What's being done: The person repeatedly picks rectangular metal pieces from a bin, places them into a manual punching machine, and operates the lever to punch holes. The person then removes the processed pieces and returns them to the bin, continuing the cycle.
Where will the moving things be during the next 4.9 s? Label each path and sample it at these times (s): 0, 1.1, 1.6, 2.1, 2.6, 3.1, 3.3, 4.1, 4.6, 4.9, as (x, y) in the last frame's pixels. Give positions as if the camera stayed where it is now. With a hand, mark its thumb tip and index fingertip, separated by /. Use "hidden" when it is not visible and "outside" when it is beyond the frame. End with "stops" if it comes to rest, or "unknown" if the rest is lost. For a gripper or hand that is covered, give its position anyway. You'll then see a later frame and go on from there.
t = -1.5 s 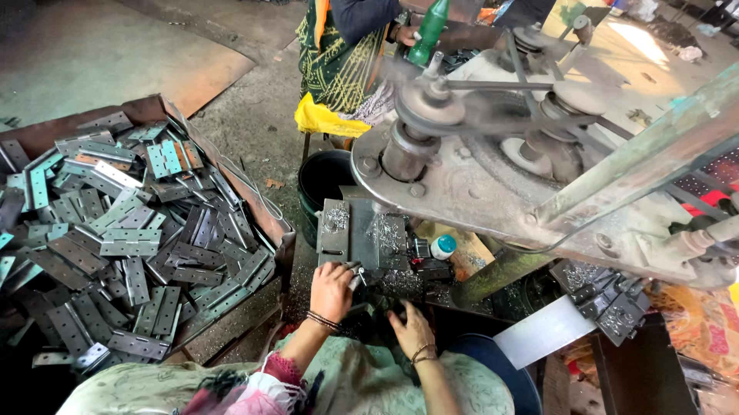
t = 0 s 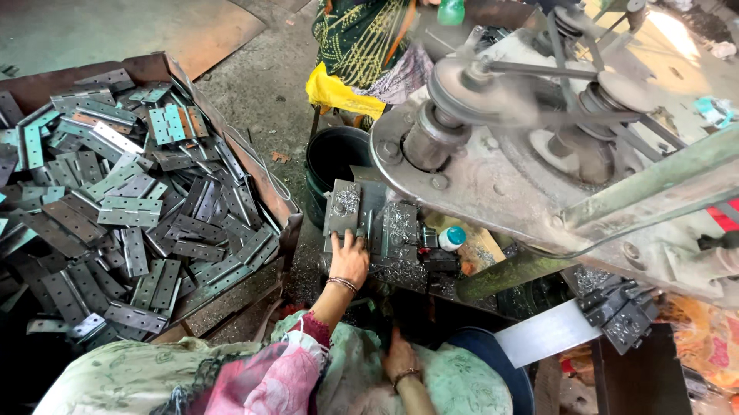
bent machine lever with dark grip: (388, 317) (387, 320) (389, 318) (392, 310) (393, 303) (390, 302) (388, 303) (387, 310) (393, 320) (391, 326)
steel hinge: (369, 228) (371, 211) (374, 201) stops
steel hinge: hidden hidden hidden hidden (243, 247) (247, 236) (224, 243) (356, 249) (368, 233) (370, 228)
left hand: (364, 257)/(360, 252) (362, 242)/(360, 234) (363, 239)/(362, 230) (306, 244)/(303, 223) (254, 247)/(229, 241) (258, 238)/(233, 231) (237, 239)/(208, 232) (352, 276)/(351, 254) (368, 265)/(367, 256) (374, 261)/(372, 250)
right hand: (382, 354)/(397, 327) (390, 349)/(391, 329) (393, 350)/(395, 327) (399, 336)/(412, 311) (404, 332)/(416, 307) (400, 332)/(411, 313) (397, 332)/(409, 314) (382, 334)/(394, 313) (386, 343)/(402, 316) (384, 355)/(399, 327)

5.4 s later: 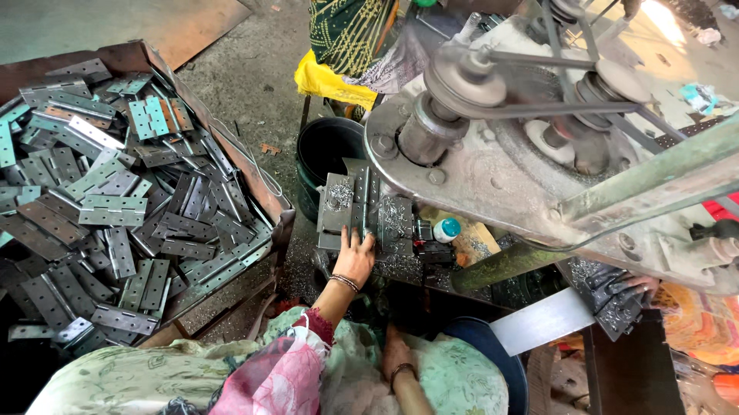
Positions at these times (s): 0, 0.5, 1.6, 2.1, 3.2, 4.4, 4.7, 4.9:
bent machine lever with dark grip: (386, 320) (389, 310) (384, 319) (386, 322) (384, 304) (386, 309) (384, 315) (390, 308)
steel hinge: (365, 219) (365, 211) (365, 204) (370, 198) (367, 244) (363, 225) stops
left hand: (368, 256)/(366, 244) (365, 244)/(357, 240) (363, 236)/(359, 224) (362, 226)/(359, 214) (349, 268)/(352, 254) (363, 256)/(358, 248) stops
right hand: (388, 347)/(392, 324) (388, 334)/(400, 316) (382, 347)/(390, 322) (385, 351)/(392, 322) (377, 317)/(393, 309) (380, 336)/(394, 305) (378, 342)/(395, 309) (385, 327)/(400, 303)

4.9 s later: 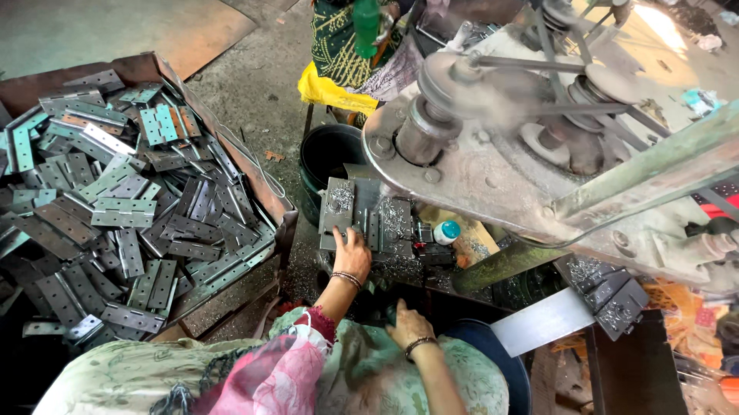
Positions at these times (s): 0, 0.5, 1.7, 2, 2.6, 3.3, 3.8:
bent machine lever with dark grip: (391, 310) (386, 320) (386, 322) (391, 315) (396, 308) (389, 325) (392, 307)
steel hinge: (367, 228) (365, 224) (368, 210) (369, 207) stops
left hand: (366, 256)/(360, 249) (365, 256)/(359, 250) (364, 236)/(360, 228) (365, 242)/(359, 235) (373, 237)/(364, 232) stops
right hand: (387, 329)/(402, 306) (380, 347)/(392, 324) (378, 341)/(396, 322) (387, 332)/(401, 314) (391, 327)/(405, 312) (383, 342)/(399, 322) (391, 326)/(403, 310)

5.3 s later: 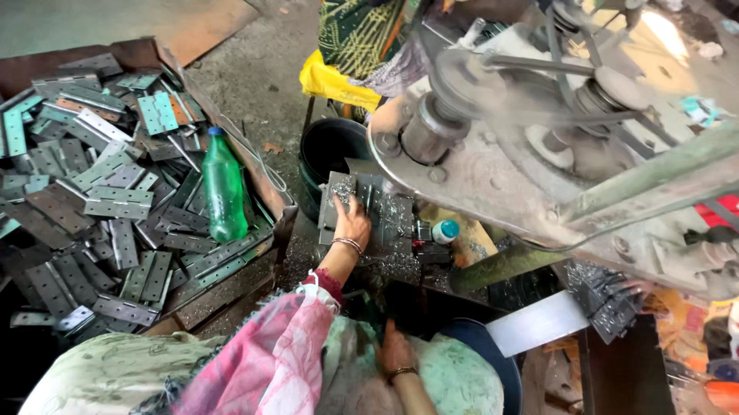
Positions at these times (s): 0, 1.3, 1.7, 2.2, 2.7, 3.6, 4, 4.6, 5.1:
green plastic bottle: (223, 188) (229, 184) (233, 172) (228, 175) (13, 126) (20, 187) stops
bent machine lever with dark grip: (381, 319) (391, 288) (395, 286) (401, 289) (401, 284) (400, 291) (403, 293) (402, 302) (393, 295)
left hand: (365, 230)/(359, 225) (249, 222)/(222, 207) (257, 207)/(225, 192) (244, 206)/(209, 189) (84, 177)/outside (182, 223)/(187, 207) (167, 204)/(153, 183) (175, 217)/(165, 196) (192, 248)/(179, 229)
right hand: (375, 345)/(392, 325) (403, 317)/(409, 285) (397, 305)/(402, 275) (409, 312)/(414, 283) (406, 302)/(409, 274) (413, 317)/(419, 288) (416, 321)/(419, 290) (417, 332)/(421, 300) (402, 322)/(410, 294)

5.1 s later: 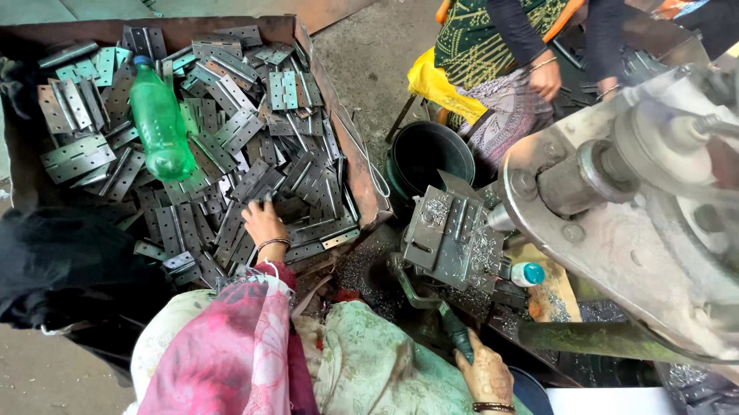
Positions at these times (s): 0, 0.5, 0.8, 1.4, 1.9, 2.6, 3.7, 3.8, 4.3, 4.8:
bent machine lever with dark grip: (451, 322) (443, 317) (440, 321) (437, 323) (432, 336) (429, 337) (427, 338) (431, 339) (418, 337) (426, 330)
steel hinge: hidden (321, 205) (408, 216) (429, 250) (433, 235) (439, 231) (445, 221) (447, 217) (442, 218) (425, 252)
left hand: (274, 217)/(268, 197) (315, 210)/(322, 193) (397, 237)/(414, 220) (419, 285)/(432, 265) (432, 265)/(439, 250) (425, 254)/(424, 248) (426, 250)/(427, 239) (428, 245)/(429, 237) (423, 238)/(425, 228) (409, 278)/(405, 267)
right hand: (456, 352)/(470, 326) (446, 346)/(461, 321) (436, 345)/(453, 319) (429, 341)/(446, 318) (424, 356)/(437, 344) (419, 361)/(436, 345) (416, 360)/(437, 344) (420, 359)/(439, 346) (409, 362)/(421, 345) (414, 350)/(434, 335)

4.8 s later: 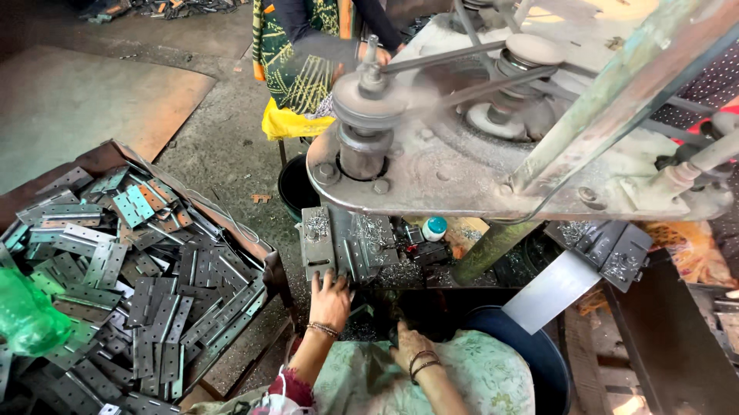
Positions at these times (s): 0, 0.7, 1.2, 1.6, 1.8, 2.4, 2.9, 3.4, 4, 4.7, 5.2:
bent machine lever with dark grip: (393, 325) hidden hidden hidden (399, 327) (399, 334) (401, 332) (402, 330) (403, 332) (408, 328) (410, 307)
steel hinge: (351, 262) (372, 267) (349, 257) (344, 260) (351, 252) (349, 248) (349, 238) (348, 233) (347, 225) (349, 217) (349, 217)
left hand: (350, 293)/(344, 285) (353, 274)/(352, 267) (325, 277)/(319, 257) (347, 283)/(338, 274) (355, 275)/(346, 272) (356, 271)/(347, 266) (350, 264)/(348, 261) (348, 258)/(345, 256) (350, 260)/(347, 256) (326, 270)/(323, 252) (237, 316)/(215, 310)
right hand: (392, 350)/(403, 325) (393, 279)/(400, 266) (360, 281)/(353, 271) (368, 318)/(371, 297) (397, 357)/(407, 328) (398, 362)/(408, 340) (398, 358)/(409, 334) (402, 353)/(413, 334) (400, 352)/(411, 334) (409, 349)/(417, 323) (423, 332)/(429, 304)

